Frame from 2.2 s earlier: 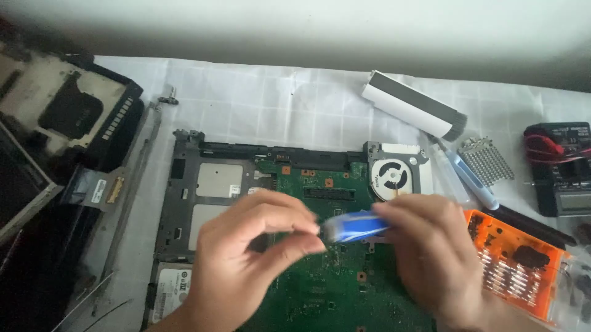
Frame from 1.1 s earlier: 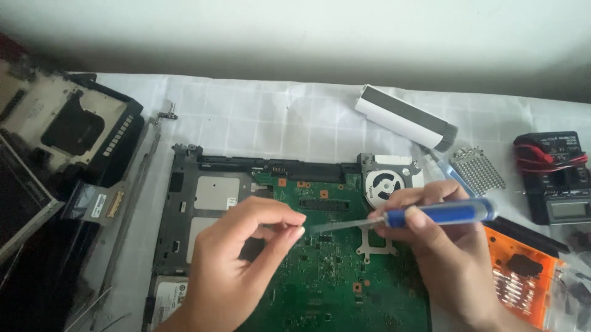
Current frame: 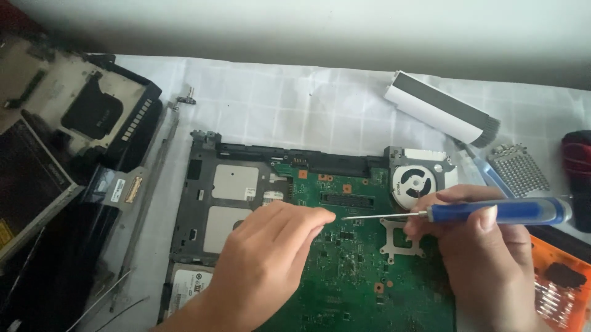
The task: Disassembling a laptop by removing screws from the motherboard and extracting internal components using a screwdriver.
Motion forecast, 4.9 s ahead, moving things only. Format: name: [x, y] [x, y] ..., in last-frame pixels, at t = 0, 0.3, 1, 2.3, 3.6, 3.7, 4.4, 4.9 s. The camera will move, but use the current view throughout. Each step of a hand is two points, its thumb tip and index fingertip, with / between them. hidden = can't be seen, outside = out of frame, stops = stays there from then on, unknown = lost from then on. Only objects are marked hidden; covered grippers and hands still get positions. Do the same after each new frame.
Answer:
blue and grey screwdriver: [462, 213] [461, 214] [461, 213] [461, 217] [447, 252] [445, 265] [433, 278] [434, 279]
left hand: [316, 226]/[328, 220] [311, 223]/[325, 206] [317, 228]/[345, 215] [309, 222]/[325, 206] [338, 241]/[337, 237] [349, 254]/[346, 247] [373, 262]/[373, 259] [368, 256]/[370, 250]
right hand: [482, 212]/[439, 203] [480, 214]/[440, 202] [482, 212]/[440, 198] [481, 219]/[439, 201] [412, 258]/[403, 245] [397, 264]/[387, 257] [385, 275]/[377, 264] [391, 271]/[379, 264]

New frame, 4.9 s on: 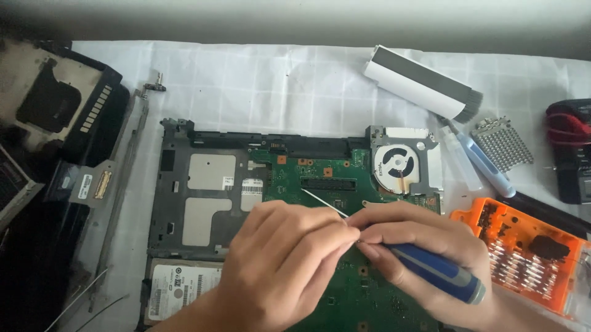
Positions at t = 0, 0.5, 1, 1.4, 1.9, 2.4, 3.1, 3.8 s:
blue and grey screwdriver: [416, 257] [414, 263] [413, 270] [410, 272] [405, 274] [404, 272] [444, 260] [438, 246]
left hand: [347, 237]/[349, 232] [344, 257]/[342, 258] [343, 262]/[341, 267] [353, 283]/[344, 273] outside/[338, 276] [333, 250]/[340, 260] [297, 160]/[306, 163] [305, 154]/[309, 163]
right hand: [373, 252]/[361, 245] [372, 257]/[358, 249] [372, 260]/[356, 253] [366, 260]/[352, 255] [363, 265]/[345, 255] [362, 268]/[346, 251] [398, 250]/[375, 250] [402, 243]/[379, 240]

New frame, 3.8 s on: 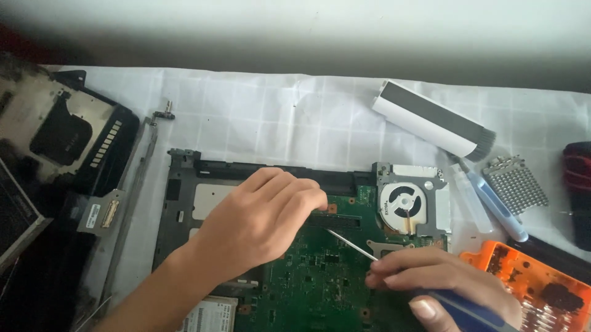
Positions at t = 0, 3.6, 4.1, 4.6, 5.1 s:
blue and grey screwdriver: [448, 303] [465, 268] [461, 265] [459, 264] [454, 265]
right hand: [410, 297]/[386, 288] [527, 268]/[451, 258] [511, 262]/[438, 253] [508, 259]/[435, 252] [514, 264]/[437, 254]

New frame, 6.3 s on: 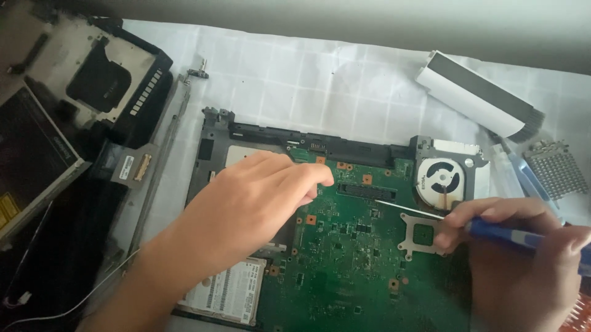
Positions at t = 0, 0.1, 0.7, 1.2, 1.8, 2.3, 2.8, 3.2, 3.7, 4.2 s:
blue and grey screwdriver: [501, 234] [501, 234] [498, 234] [481, 250] [485, 236] [467, 244] [461, 251] stops
left hand: [294, 192]/[321, 187] [296, 189]/[321, 188] [298, 187]/[323, 189] [297, 186]/[324, 191] [342, 203]/[346, 212] [340, 202]/[345, 215] [324, 195]/[349, 218] [327, 196]/[349, 217] [329, 195]/[350, 219] [338, 198]/[352, 218]
right hand: [573, 230]/[484, 223] [574, 231]/[484, 223] [572, 233]/[480, 224] outside/[445, 230] [567, 241]/[450, 219] [473, 234]/[441, 229] [460, 234]/[440, 239] [458, 235]/[438, 237] [455, 230]/[436, 238] [458, 229]/[437, 237]

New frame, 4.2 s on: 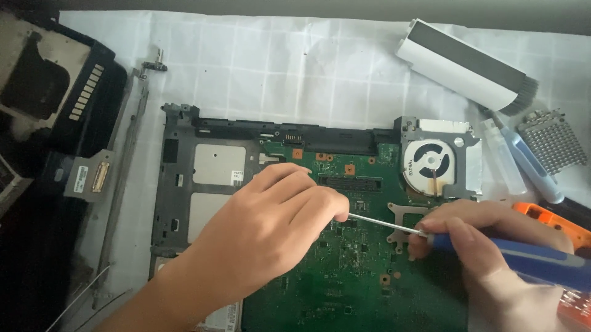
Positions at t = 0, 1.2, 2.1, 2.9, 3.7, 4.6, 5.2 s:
blue and grey screwdriver: [452, 243] [455, 249] [453, 248] [454, 249] [473, 253] [482, 213] [516, 244]
left hand: [315, 196]/[331, 218] [300, 195]/[326, 219] [320, 202]/[326, 214] [324, 202]/[339, 196] [330, 199]/[346, 200] [329, 209]/[350, 196] [321, 209]/[341, 191]
right hand: [448, 220]/[426, 228] [451, 226]/[426, 232] [451, 228]/[429, 231] [451, 226]/[429, 230] [446, 225]/[423, 231] [482, 189]/[429, 194] [511, 273]/[438, 230]

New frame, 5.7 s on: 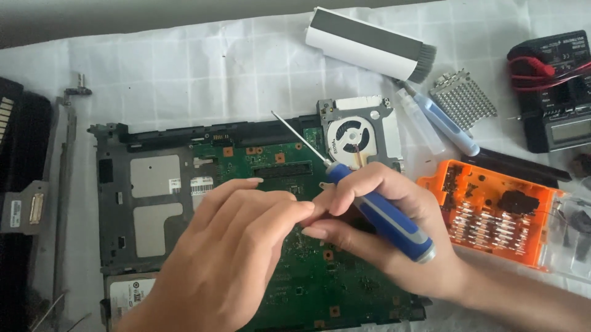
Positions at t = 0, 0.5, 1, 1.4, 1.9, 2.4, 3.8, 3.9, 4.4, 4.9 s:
blue and grey screwdriver: [368, 201] [396, 187] [390, 186] [394, 185] [411, 164] [411, 163] [387, 177] [386, 175] [371, 204] [371, 211]
left hand: [283, 230]/[306, 206] [255, 200]/[264, 195] [292, 288]/[285, 277] [296, 273]/[278, 281] [298, 274]/[289, 275] [277, 226]/[265, 223] [228, 183]/[239, 200] [226, 182]/[238, 201] [202, 166]/[207, 165] [201, 163]/[211, 162]
right hand: [316, 234]/[337, 212] [338, 204]/[366, 189] [338, 202]/[363, 189] [341, 198]/[369, 186] [360, 178]/[388, 156] [364, 179]/[390, 155] [445, 163]/[361, 162] [444, 162]/[361, 161] [421, 180]/[341, 197] [381, 195]/[336, 207]

